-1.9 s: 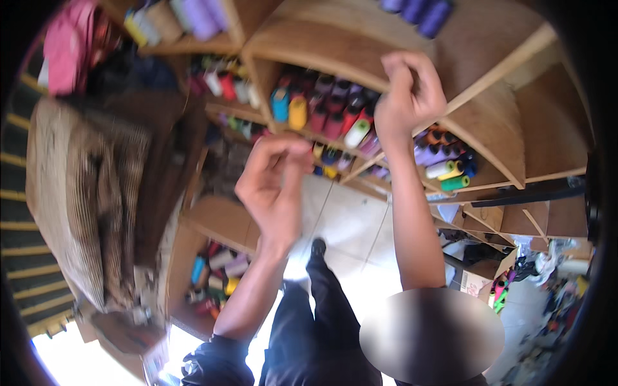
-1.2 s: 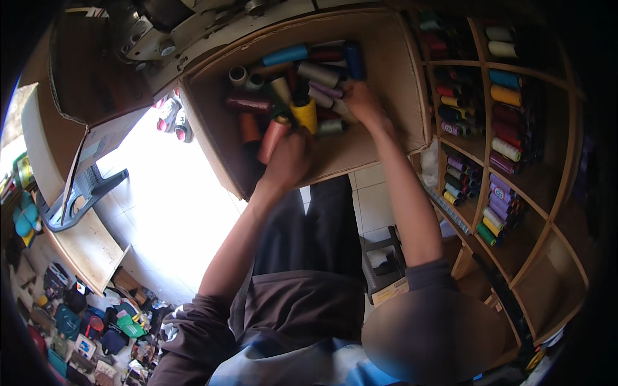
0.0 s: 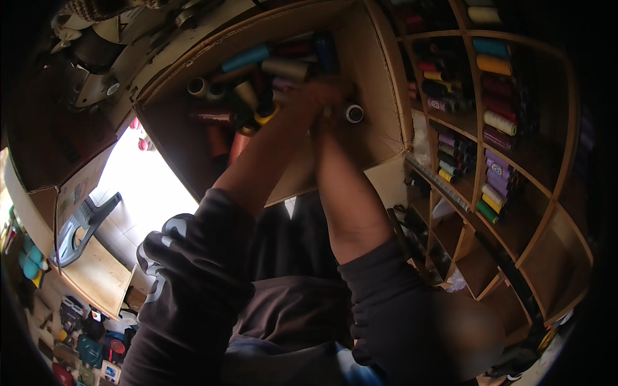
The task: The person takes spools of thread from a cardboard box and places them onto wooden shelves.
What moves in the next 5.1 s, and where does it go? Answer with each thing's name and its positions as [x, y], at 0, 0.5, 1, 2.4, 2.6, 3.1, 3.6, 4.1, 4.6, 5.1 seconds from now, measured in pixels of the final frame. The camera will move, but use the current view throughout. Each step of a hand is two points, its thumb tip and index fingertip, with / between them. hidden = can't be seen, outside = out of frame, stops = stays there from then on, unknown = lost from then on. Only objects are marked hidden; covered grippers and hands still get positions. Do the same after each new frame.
pale lavender-white thread spool: [354, 114] [351, 82] [337, 25] hidden hidden hidden hidden hidden hidden hidden
left hand: [334, 93]/[342, 82] [341, 98]/[347, 75] [358, 53]/[347, 7] unknown
right hand: [289, 83]/[308, 70] [284, 75]/[303, 65] [412, 153]/[435, 114] unknown

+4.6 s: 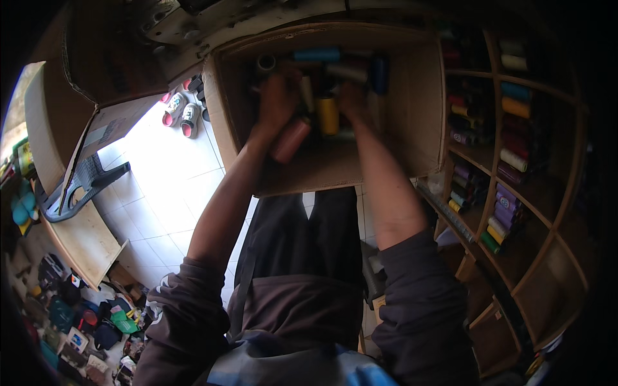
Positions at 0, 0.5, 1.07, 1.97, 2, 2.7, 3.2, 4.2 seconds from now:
grey thread spool: [346, 72] [346, 72] [391, 69] [517, 88] [532, 98] hidden hidden hidden
yellow thread spool: [328, 115] [328, 115] [339, 115] [541, 176] [547, 183] hidden hidden hidden
left hand: [295, 82]/[300, 72] [322, 115]/[325, 102] [346, 81]/[351, 68] [513, 106]/[522, 68] [528, 115]/[538, 77] unknown
right hand: [339, 98]/[342, 88] [333, 104]/[337, 98] [330, 116]/[340, 103] [530, 175]/[528, 147] [537, 180]/[535, 153] unknown

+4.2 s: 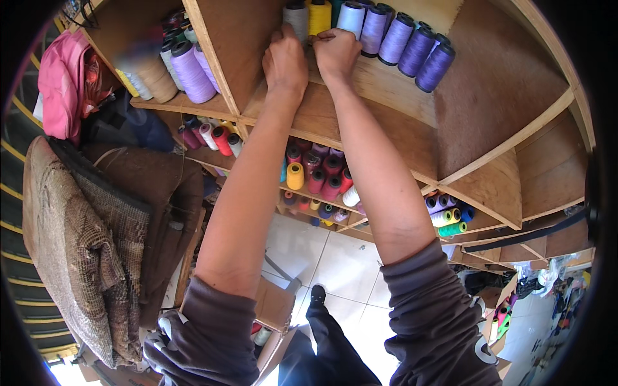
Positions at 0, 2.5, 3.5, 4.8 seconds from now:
dark red thread spool: hidden hidden [242, 320] [357, 140]
left hand: [295, 44]/[289, 36] [239, 313]/[232, 305] [229, 311]/[222, 304] [322, 146]/[299, 97]
right hand: [317, 38]/[318, 35] [229, 294]/[223, 285] [243, 330]/[258, 308] [338, 167]/[367, 121]

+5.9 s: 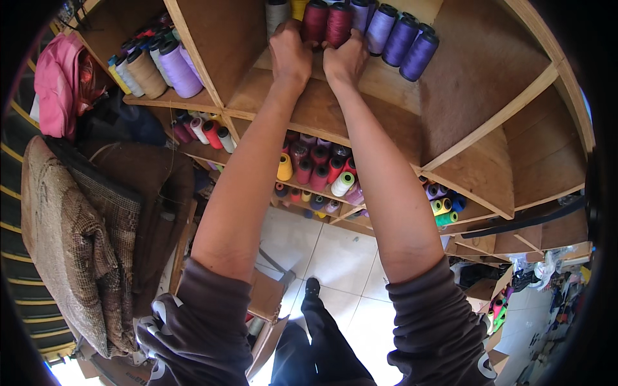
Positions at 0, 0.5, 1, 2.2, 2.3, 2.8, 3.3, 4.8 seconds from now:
dark red thread spool: [315, 21] [306, 22] [301, 32] stops
dark red thread spool: [338, 24] [330, 25] [326, 28] stops
blue thread spool: [240, 288] [240, 288] [240, 288] [240, 288] [240, 288] [240, 288] hidden [212, 287]
shiny wrapped blue thread spool: [225, 280] [225, 280] [225, 280] [225, 280] [225, 280] [225, 280] [225, 280] [244, 308]
turquoise thread spool: hidden hidden hidden [227, 288] [231, 289] [231, 282] [234, 289] [209, 298]
left hand: [314, 40]/[297, 27] [313, 37]/[291, 30] [314, 60]/[289, 48] [232, 349]/[228, 342] [220, 341]/[222, 341] [262, 311]/[258, 303] [252, 316]/[253, 309] [221, 306]/[211, 281]
right hand: [328, 43]/[351, 33] [321, 44]/[341, 32] [335, 40]/[356, 31] [231, 299]/[237, 294] [232, 285]/[237, 281] [237, 296]/[243, 282] [239, 293]/[238, 281] [247, 322]/[248, 274]

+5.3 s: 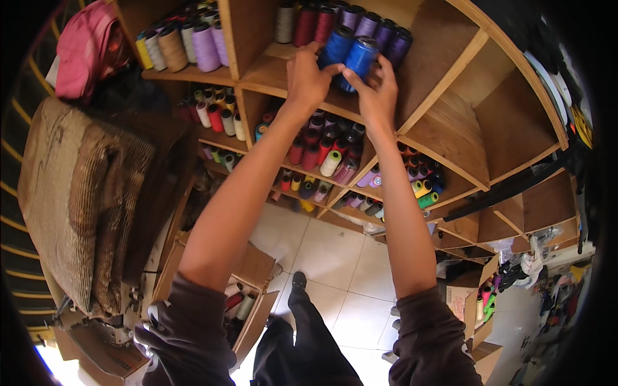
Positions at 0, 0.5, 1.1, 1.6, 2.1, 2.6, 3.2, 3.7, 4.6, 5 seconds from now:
blue thread spool: [336, 47] [346, 31] stops
shiny wrapped blue thread spool: [358, 63] [366, 36] stops
pink thread spool: [217, 340] [217, 340] [217, 340] [217, 340] [217, 340] [217, 340] [217, 340] [222, 326] [217, 335] [220, 333]
left hand: [342, 66]/[326, 48] [348, 48]/[336, 36] [346, 47]/[334, 40] [338, 82]/[331, 82] [244, 326]/[241, 322] [214, 332]/[213, 330] [250, 315]/[251, 310] [234, 330]/[222, 324] [237, 338]/[224, 332] [241, 339]/[228, 331]
right hand: [344, 70]/[372, 55] [355, 47]/[376, 40] [356, 57]/[375, 46] [365, 71]/[376, 62] [237, 328]/[235, 323] [239, 279]/[235, 273] [240, 289]/[238, 276] [229, 304]/[231, 282] [212, 280]/[202, 265] [213, 321]/[198, 305]

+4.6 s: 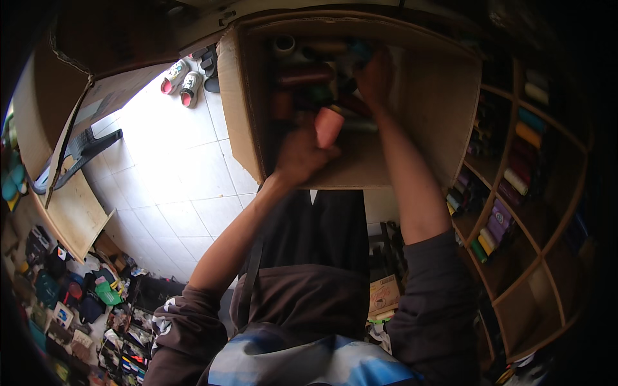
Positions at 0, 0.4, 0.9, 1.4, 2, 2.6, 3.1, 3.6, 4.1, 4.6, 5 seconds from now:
pink thread spool: [328, 127] [330, 126] [324, 124] [450, 136] [568, 239] [579, 234] stops
maroon spool with yellow label: [305, 74] [304, 76] [312, 75] [486, 164] [551, 256] [572, 250] [570, 255] [570, 259] [571, 254] stops
left hand: [332, 149]/[316, 121] [331, 152]/[322, 125] [325, 147]/[314, 122] [437, 147]/[425, 105] [550, 232]/[562, 207] [571, 235]/[581, 222] [568, 230]/[581, 221] [568, 225]/[576, 222] [579, 220]/[588, 209] [574, 214]/[589, 200] [571, 207]/[581, 195]
right hand: [360, 61]/[377, 42] [316, 95]/[323, 60] [314, 92]/[322, 66] [481, 170]/[465, 147] [543, 251]/[550, 238] [572, 234]/[569, 247] [563, 239]/[563, 256] [560, 233]/[564, 252] [560, 231]/[563, 250] [563, 231]/[564, 246] [562, 228]/[562, 240]

